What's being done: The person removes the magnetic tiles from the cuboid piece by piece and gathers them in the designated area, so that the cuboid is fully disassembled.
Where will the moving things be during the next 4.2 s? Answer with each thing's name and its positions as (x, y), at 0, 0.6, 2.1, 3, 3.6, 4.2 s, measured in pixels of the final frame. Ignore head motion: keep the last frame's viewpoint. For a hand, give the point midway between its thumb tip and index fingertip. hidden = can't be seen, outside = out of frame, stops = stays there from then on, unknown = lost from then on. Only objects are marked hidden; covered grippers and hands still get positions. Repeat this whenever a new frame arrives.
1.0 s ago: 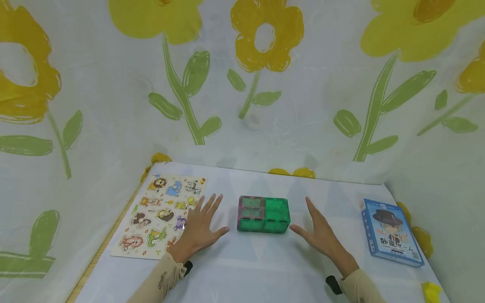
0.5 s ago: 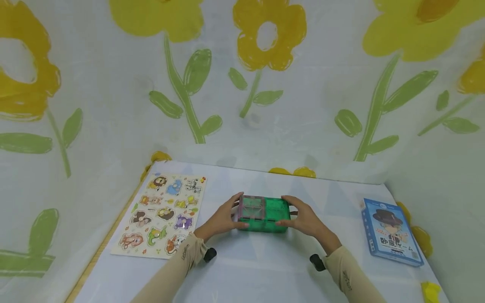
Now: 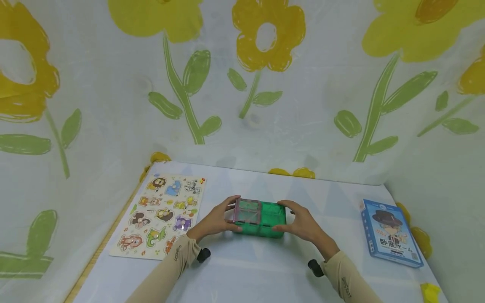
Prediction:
green square magnetic tile: (273, 214) (272, 213) (300, 188) hidden (326, 203) (326, 203)
right hand: (274, 216) (273, 216) (304, 193) unknown

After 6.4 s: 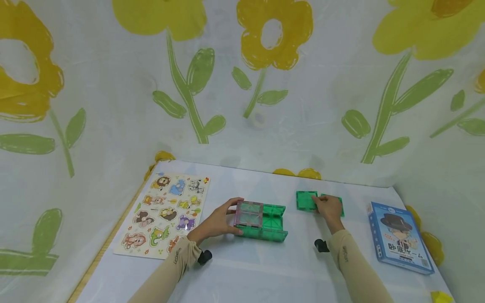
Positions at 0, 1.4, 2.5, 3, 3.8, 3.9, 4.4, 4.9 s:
green and pink magnetic tile cuboid: (259, 221) (256, 225) (255, 225) (254, 226) (251, 226) stops
green square magnetic tile: (274, 210) (271, 214) (270, 213) (271, 208) (281, 198) stops
right hand: (316, 200) (277, 213) (276, 211) (279, 206) (287, 189) (288, 189) (289, 189) (281, 195)

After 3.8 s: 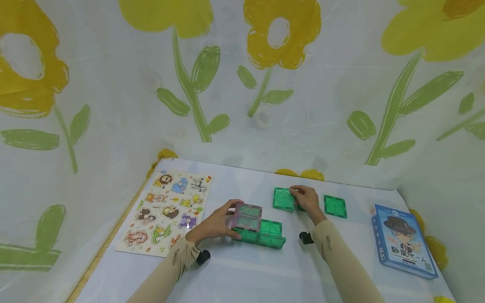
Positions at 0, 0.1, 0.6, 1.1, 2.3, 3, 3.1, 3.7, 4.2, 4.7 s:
green square magnetic tile: (272, 242) (272, 242) (272, 242) (272, 242) (270, 241) (270, 241) (270, 241) (270, 244) (277, 247) (329, 231)
right hand: (290, 190) (290, 190) (291, 190) (284, 195) (274, 243) (274, 244) (274, 244) (274, 246) (283, 244) (338, 226)

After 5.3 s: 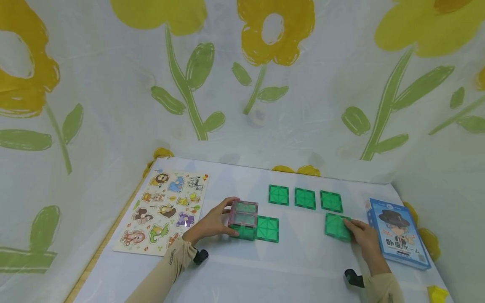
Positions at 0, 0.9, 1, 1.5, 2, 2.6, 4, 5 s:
right hand: (348, 220) (346, 222) (346, 223) (346, 225) (320, 219) (278, 227) (269, 231) (269, 231)

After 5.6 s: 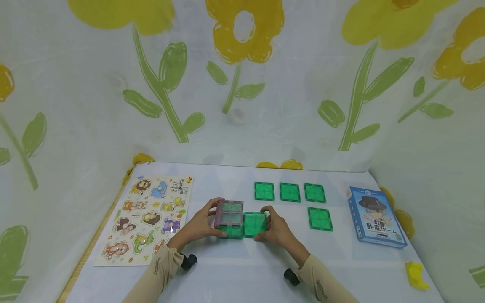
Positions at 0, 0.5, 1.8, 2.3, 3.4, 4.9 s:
green square magnetic tile: (255, 224) (255, 224) (288, 214) (289, 215) (293, 217) (293, 217)
right hand: (256, 226) (258, 226) (294, 210) (295, 211) (257, 211) (233, 211)

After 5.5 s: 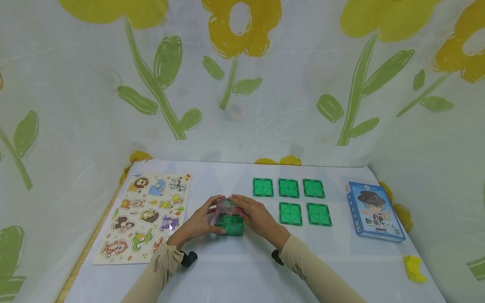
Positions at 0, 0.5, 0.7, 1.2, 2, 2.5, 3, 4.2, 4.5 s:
pink square magnetic tile: (230, 206) (230, 204) (232, 201) (238, 194) (264, 196) (261, 210) stops
left hand: (224, 214) (223, 215) (222, 214) (223, 214) (220, 214) (220, 214) (217, 206) stops
right hand: (233, 207) (233, 205) (233, 203) (235, 197) (263, 204) (263, 204) (261, 206) (235, 218) (228, 230)

